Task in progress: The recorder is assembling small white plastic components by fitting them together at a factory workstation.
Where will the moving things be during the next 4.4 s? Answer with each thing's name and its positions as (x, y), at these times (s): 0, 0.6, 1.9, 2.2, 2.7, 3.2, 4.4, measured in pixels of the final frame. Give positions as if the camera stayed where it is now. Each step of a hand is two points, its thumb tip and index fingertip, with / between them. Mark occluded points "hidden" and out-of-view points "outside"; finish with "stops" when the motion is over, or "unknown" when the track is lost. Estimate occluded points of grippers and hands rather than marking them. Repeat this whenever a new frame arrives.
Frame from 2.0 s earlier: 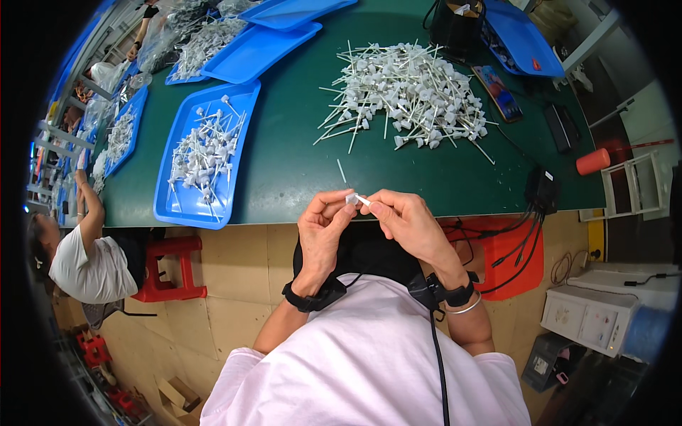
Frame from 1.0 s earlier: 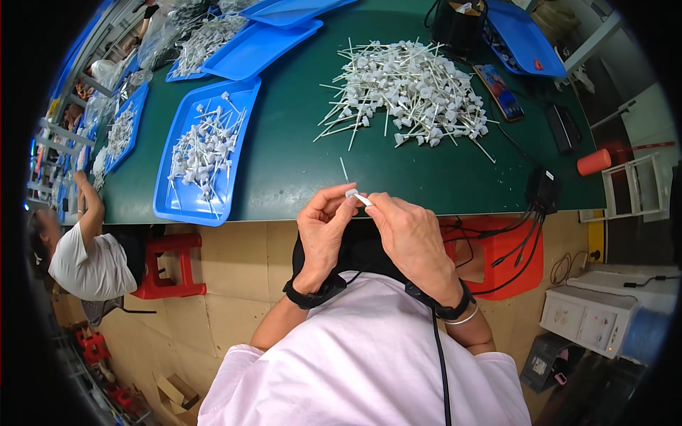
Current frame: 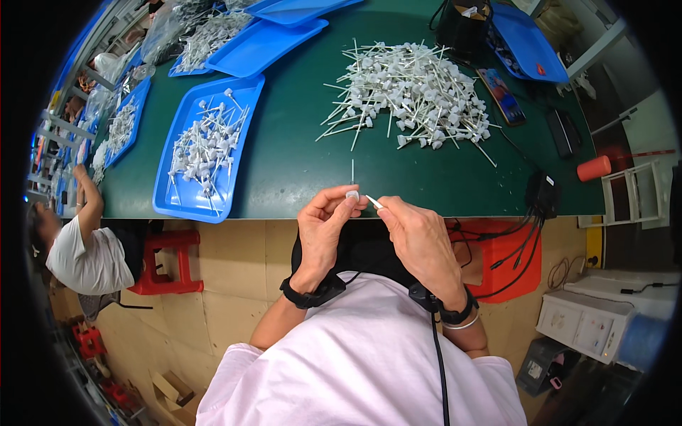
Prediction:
white-tipped tweezers: (378, 204) (367, 199) (360, 200) (370, 198) (366, 201) (361, 199) (413, 199)
left hand: (352, 198)/(354, 188) (351, 194)/(354, 182) (350, 202)/(351, 189) (349, 199)/(352, 186) (350, 197)/(356, 184) (351, 200)/(354, 186) (369, 119)/(360, 121)
right hand: (383, 209)/(385, 209) (371, 206)/(371, 199) (369, 209)/(374, 207) (377, 210)/(380, 203) (371, 208)/(378, 205) (372, 209)/(376, 204) (417, 203)/(418, 196)

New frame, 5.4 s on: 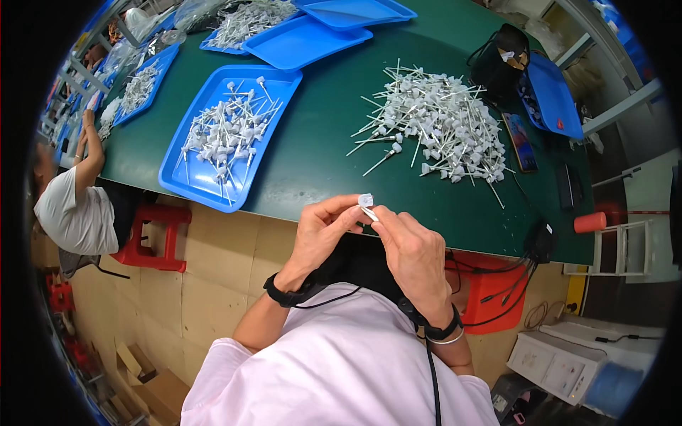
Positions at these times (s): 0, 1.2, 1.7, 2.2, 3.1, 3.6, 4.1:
white plastic stemmed component: (365, 200) (360, 208) (363, 209) (363, 211) (366, 214) stops
left hand: (359, 209)/(366, 199) (361, 219)/(357, 202) (361, 218)/(360, 201) (361, 220)/(362, 203) (365, 224)/(366, 205) stops
right hand: (377, 225)/(377, 209) (378, 225)/(381, 213) (377, 222)/(381, 216) (378, 223)/(379, 214) (383, 226)/(383, 218) (385, 226)/(384, 220) (386, 228)/(387, 225)

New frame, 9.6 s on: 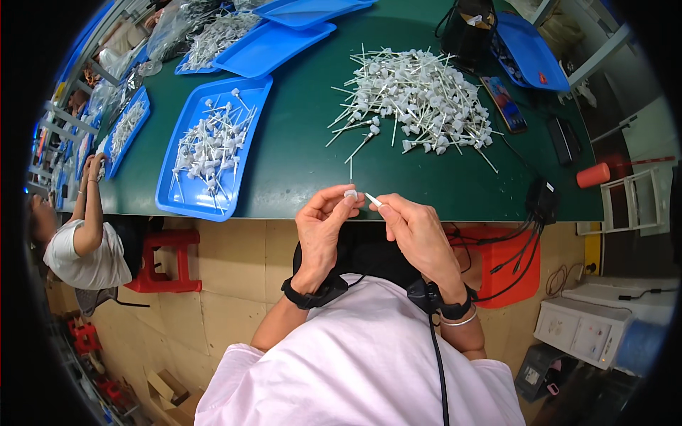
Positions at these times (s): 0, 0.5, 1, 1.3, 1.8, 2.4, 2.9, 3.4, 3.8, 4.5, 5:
white-tipped tweezers: (376, 202) (406, 195) (412, 189) (416, 186) (371, 195) stops
white plastic stemmed component: (351, 194) (216, 139) hidden hidden hidden hidden hidden hidden hidden hidden hidden
white plastic stemmed component: (374, 130) (374, 130) (373, 130) (385, 135) (357, 190) (356, 192) stops
left hand: (350, 198)/(351, 187) (221, 148)/(216, 139) (367, 138)/(362, 134) (377, 148)/(371, 145) (356, 202)/(356, 186) stops
right hand: (382, 203)/(380, 210) (409, 198)/(402, 197) (417, 191)/(410, 190) (416, 194)/(412, 185) (381, 208)/(376, 187) (379, 211)/(373, 189) (380, 214)/(378, 192) stops

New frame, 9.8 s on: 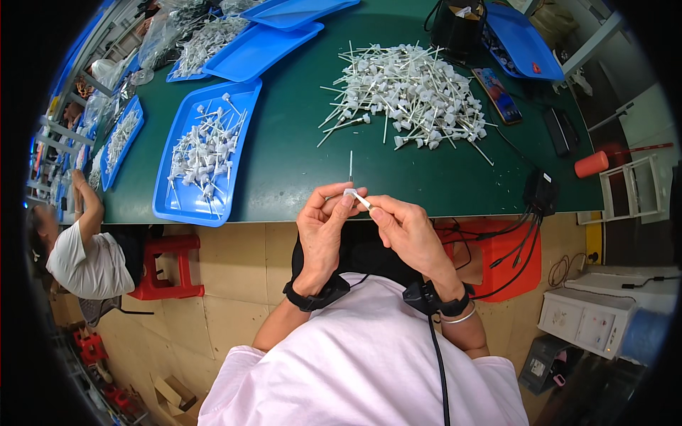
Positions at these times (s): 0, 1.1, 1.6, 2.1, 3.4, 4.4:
white-tipped tweezers: (367, 203) (368, 201) (362, 200) (354, 201) (410, 183) (355, 199)
white plastic stemmed component: (365, 118) (365, 118) (365, 118) (365, 118) (355, 148) (341, 191)
left hand: (349, 196)/(349, 184) (345, 194)/(349, 187) (347, 195)/(350, 185) (342, 201)/(344, 190) (350, 158)/(345, 152) (345, 203)/(341, 188)
right hand: (372, 209)/(362, 204) (373, 211)/(370, 197) (370, 212)/(367, 195) (369, 215)/(364, 200) (408, 193)/(411, 176) (363, 212)/(362, 191)

